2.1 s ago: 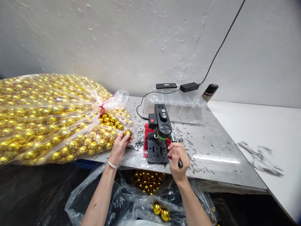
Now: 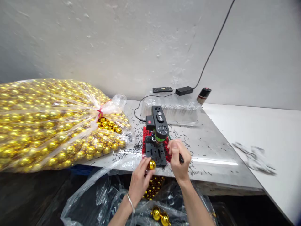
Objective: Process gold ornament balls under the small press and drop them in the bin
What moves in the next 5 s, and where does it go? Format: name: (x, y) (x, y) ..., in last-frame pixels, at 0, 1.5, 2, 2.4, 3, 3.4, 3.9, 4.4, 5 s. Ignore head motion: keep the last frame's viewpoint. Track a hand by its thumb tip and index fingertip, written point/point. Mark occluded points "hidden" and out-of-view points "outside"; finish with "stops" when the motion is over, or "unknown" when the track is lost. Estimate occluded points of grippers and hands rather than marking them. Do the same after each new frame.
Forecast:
gold ornament ball: hidden (147, 146) (137, 147) (140, 149) (154, 148) (155, 149) (151, 147) (156, 149) (156, 149)
black press lever handle: (179, 154) (179, 155) (178, 157) (178, 156) (178, 157) (177, 157) (177, 158) (177, 158) (172, 160)
left hand: (154, 170)/(152, 159) (148, 145)/(147, 143) (143, 146)/(141, 144) (139, 147)/(139, 142) (156, 151)/(154, 145) (156, 151)/(155, 145) (152, 150)/(151, 144) (157, 151)/(156, 146) (157, 152)/(156, 146)
right hand: (174, 144)/(171, 156) (174, 144)/(170, 154) (173, 147)/(170, 156) (173, 146)/(169, 156) (173, 147)/(170, 156) (172, 148)/(170, 157) (173, 149)/(169, 158) (173, 150)/(168, 159) (170, 158)/(164, 161)

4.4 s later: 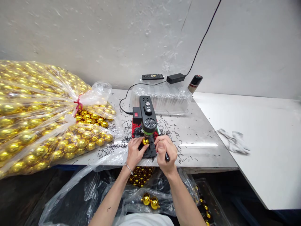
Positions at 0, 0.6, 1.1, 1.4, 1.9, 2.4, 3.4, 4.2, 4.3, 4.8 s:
gold ornament ball: (145, 141) (146, 142) (146, 142) (144, 168) hidden hidden hidden hidden hidden hidden
gold ornament ball: hidden hidden hidden hidden hidden (109, 119) (144, 143) stops
left hand: (147, 143)/(145, 138) (147, 144)/(146, 138) (147, 143)/(146, 138) (147, 173)/(146, 160) (105, 125)/(108, 124) (114, 120)/(113, 117) (146, 144)/(145, 138) stops
right hand: (161, 144)/(156, 153) (159, 151)/(153, 154) (162, 143)/(157, 151) (161, 139)/(159, 150) (160, 143)/(156, 153) (160, 143)/(157, 153) (160, 144)/(156, 153) (159, 151)/(153, 154) (158, 151)/(153, 154) (162, 140)/(158, 150)

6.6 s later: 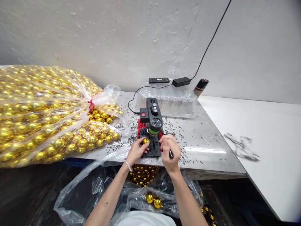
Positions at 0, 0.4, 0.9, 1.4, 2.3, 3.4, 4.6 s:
left hand: (150, 143)/(148, 138) (151, 143)/(151, 138) (152, 144)/(152, 140) (152, 144)/(152, 140) (139, 168)/(143, 159) unknown
right hand: (165, 142)/(162, 150) (165, 142)/(162, 150) (164, 146)/(160, 152) (164, 149)/(159, 152) (166, 141)/(161, 149) (165, 142)/(160, 150) (165, 143)/(160, 151)

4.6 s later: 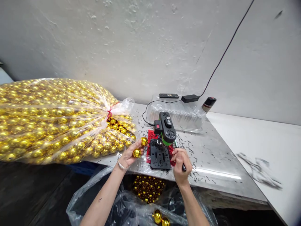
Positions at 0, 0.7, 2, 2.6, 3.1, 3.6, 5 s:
gold ornament ball: (143, 141) (147, 151) (153, 187) (162, 195) (197, 202) hidden hidden
gold ornament ball: (136, 153) (140, 163) hidden (151, 213) (153, 200) (160, 193) (153, 153)
black press lever handle: (182, 163) (186, 153) stops
left hand: (143, 141)/(144, 142) (146, 150)/(150, 146) (154, 192)/(155, 182) (160, 191)/(161, 186) (153, 185)/(160, 187) (161, 188)/(165, 181) (156, 155)/(153, 150)
right hand: (178, 155)/(173, 162) (176, 158)/(178, 150) (150, 185)/(151, 180) (160, 200)/(161, 185) (195, 204)/(197, 196) outside (169, 187)/(163, 179)

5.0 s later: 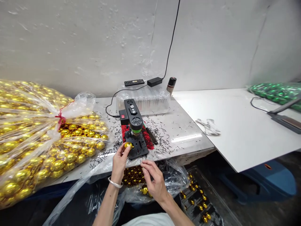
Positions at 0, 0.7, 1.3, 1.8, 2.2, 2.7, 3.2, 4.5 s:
gold ornament ball: (128, 146) (135, 142) (137, 142) (137, 142) (137, 142) (137, 142) (137, 162) hidden
black press lever handle: (152, 136) (152, 136) (153, 140) (150, 148) (150, 148) (149, 149) (153, 142) (152, 144)
left hand: (130, 146)/(128, 143) (138, 144)/(136, 139) (139, 145)/(137, 139) (138, 145)/(137, 140) (137, 145)/(136, 140) (138, 145)/(136, 140) (138, 167)/(136, 157) (103, 138)/(105, 136)
right hand: (146, 170)/(140, 166) (151, 178)/(145, 175) (146, 139)/(142, 139) (147, 147)/(145, 151) (147, 148)/(144, 151) (146, 148)/(143, 152) (147, 134)/(146, 144) (147, 138)/(145, 146)

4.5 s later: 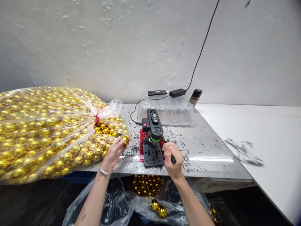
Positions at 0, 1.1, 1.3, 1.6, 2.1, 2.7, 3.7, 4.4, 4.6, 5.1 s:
gold ornament ball: (125, 141) (153, 150) (153, 150) (153, 149) (152, 172) hidden hidden hidden hidden hidden
black press lever handle: (171, 156) (168, 161) (169, 162) (165, 162) (174, 150) (172, 155) (172, 158) (165, 161) (167, 160) (172, 148)
left hand: (125, 140)/(126, 138) (154, 153)/(153, 147) (154, 153)/(153, 147) (154, 153)/(153, 147) (155, 175)/(153, 164) (128, 139)/(129, 138) (155, 153)/(153, 147) (154, 152)/(153, 147) (154, 152)/(153, 146) (152, 152)/(150, 148)
right hand: (166, 148)/(163, 156) (165, 156)/(162, 161) (165, 157)/(161, 161) (163, 159)/(160, 162) (167, 143)/(166, 154) (166, 148)/(164, 156) (167, 150)/(164, 158) (163, 158)/(160, 162) (164, 155)/(161, 161) (168, 141)/(166, 152)

